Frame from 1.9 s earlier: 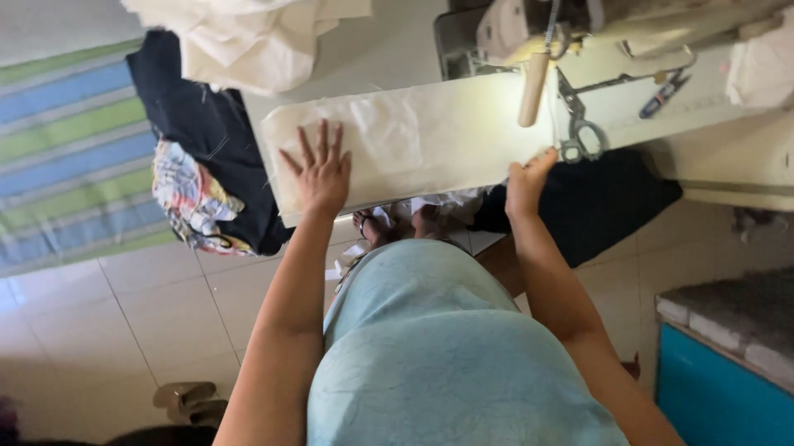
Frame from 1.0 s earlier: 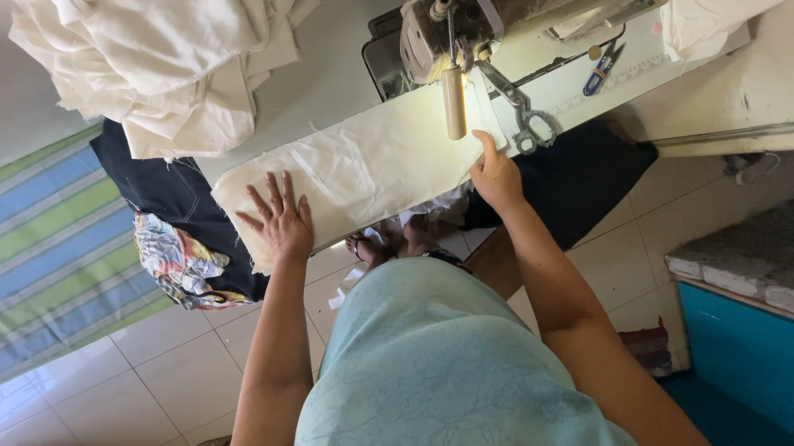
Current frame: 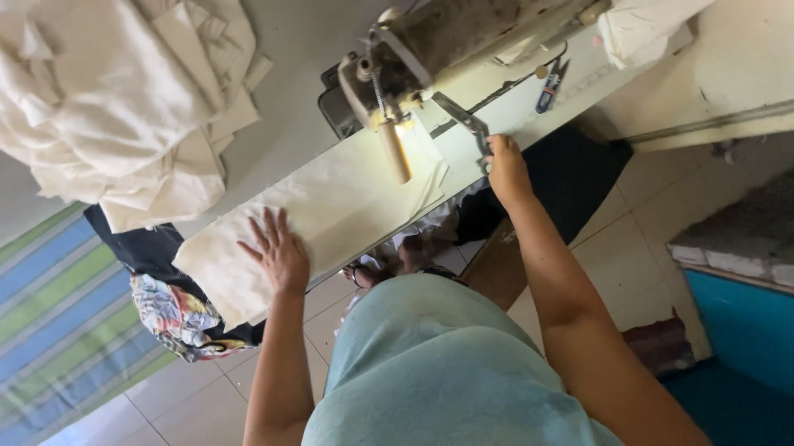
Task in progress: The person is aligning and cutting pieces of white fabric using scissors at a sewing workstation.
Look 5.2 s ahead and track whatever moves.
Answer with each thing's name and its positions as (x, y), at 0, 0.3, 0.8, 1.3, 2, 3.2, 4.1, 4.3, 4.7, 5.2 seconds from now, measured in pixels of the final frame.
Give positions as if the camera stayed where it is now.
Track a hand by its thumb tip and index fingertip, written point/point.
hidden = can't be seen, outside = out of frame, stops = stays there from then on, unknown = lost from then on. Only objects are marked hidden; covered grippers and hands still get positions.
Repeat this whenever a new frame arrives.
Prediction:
folded white fabric piece: (313, 213) (312, 211) (312, 218) (311, 214) (307, 219) (305, 232) (307, 238) (307, 239) (306, 245) (302, 252)
large metal scissors: (476, 129) (482, 150) (466, 265) (440, 267) (428, 250) (424, 253) (413, 242) (409, 243) stops
left hand: (293, 237)/(282, 209) (333, 219)/(325, 193) (389, 225)/(421, 207) (408, 200)/(430, 197) (400, 228)/(410, 217) (395, 236)/(376, 198) (377, 204)/(363, 175) (383, 210)/(366, 178) (385, 221)/(371, 188) (387, 231)/(374, 198)
right hand: (495, 158)/(489, 141) (483, 197)/(488, 183) (477, 297)/(482, 299) (445, 297)/(454, 298) (432, 286)/(440, 288) (427, 288)/(435, 290) (417, 274)/(429, 282) (409, 280)/(427, 284) (402, 273)/(419, 281) (403, 270)/(421, 279)

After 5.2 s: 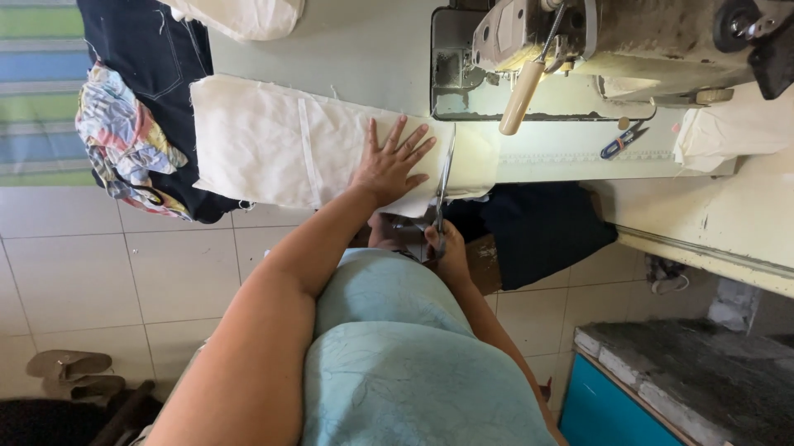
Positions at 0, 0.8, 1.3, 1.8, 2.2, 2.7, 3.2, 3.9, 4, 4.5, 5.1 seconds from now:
folded white fabric piece: (333, 149) (322, 108) (347, 120) (336, 117) (335, 102) (349, 104) (349, 110) (358, 117) (353, 116) (345, 113) (348, 110)
large metal scissors: (442, 196) (520, 174) (540, 131) (536, 148) stops
left hand: (426, 178)/(435, 140) (451, 162)/(435, 110) (366, 165)/(350, 117) (304, 118)/(280, 93) (410, 90)/(387, 60) (251, 115)/(242, 94) (333, 129)/(330, 96) (290, 123)/(271, 88) (285, 121)/(264, 88) (304, 119)/(290, 82) (289, 110)/(278, 73)
right hand: (423, 223)/(430, 240) (486, 201)/(498, 212) (520, 169)/(532, 156) (357, 196)/(370, 156) (345, 235)/(343, 214) (411, 164)/(438, 140) (390, 130)/(397, 95) (430, 89)/(434, 71) (445, 56)/(448, 58) (384, 110)/(395, 76) (383, 105)/(392, 70)

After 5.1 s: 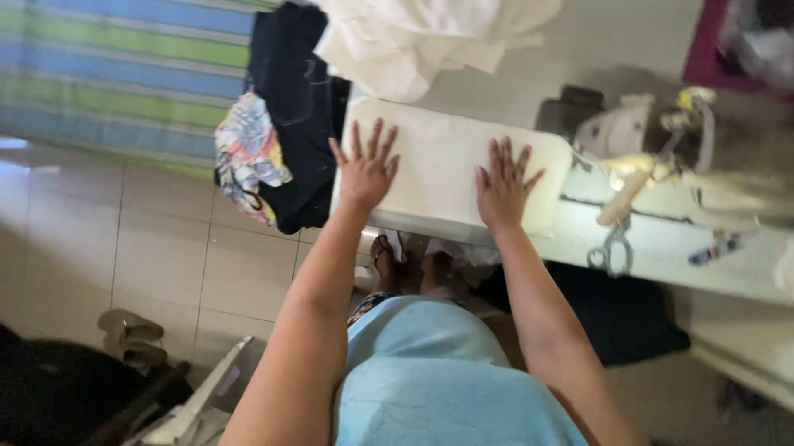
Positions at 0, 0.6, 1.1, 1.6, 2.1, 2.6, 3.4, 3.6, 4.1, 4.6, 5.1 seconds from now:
folded white fabric piece: (447, 167) (459, 168) (458, 164) (459, 163) (456, 166) (455, 165) (448, 162) (447, 162) (447, 162) (438, 177) (435, 184)
large metal scissors: (617, 238) (623, 231) (549, 280) (536, 262) (526, 312) (506, 275) (503, 272) (508, 266) (503, 274) (501, 271) (500, 267)
left hand: (398, 159)/(397, 128) (405, 159)/(401, 129) (438, 169)/(440, 141) (435, 171)/(439, 141) (434, 172)/(437, 144) (432, 171)/(436, 142) (490, 197)/(502, 170) (492, 197)/(502, 169) (493, 200)/(500, 168) (484, 216)/(494, 186) (480, 222)/(490, 194)
right hand: (478, 169)/(494, 141) (599, 262)/(614, 255) (532, 305)/(529, 306) (518, 295)/(522, 304) (513, 352)/(516, 358) (489, 305)/(491, 315) (486, 298)/(490, 313) (490, 295)/(492, 310) (479, 307)/(489, 316) (472, 304)/(483, 318) (468, 298)/(478, 311)

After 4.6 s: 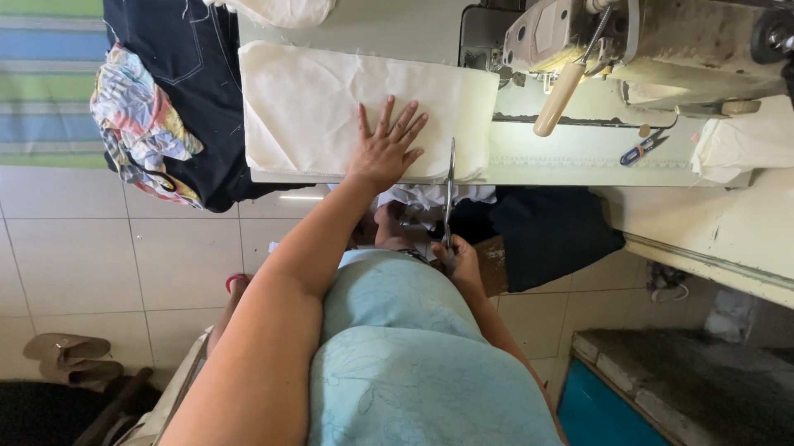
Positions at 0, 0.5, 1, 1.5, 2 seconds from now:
folded white fabric piece: (366, 114) (365, 123) (362, 133) (360, 141) (359, 141)
left hand: (423, 150)/(428, 115) (420, 158)/(426, 125) (428, 156)/(431, 119) (423, 168)/(428, 132) (419, 177)/(428, 144)
right hand: (426, 245)/(440, 256) (421, 239)/(434, 251) (426, 232)/(437, 245) (423, 230)/(431, 242) (428, 225)/(433, 238)

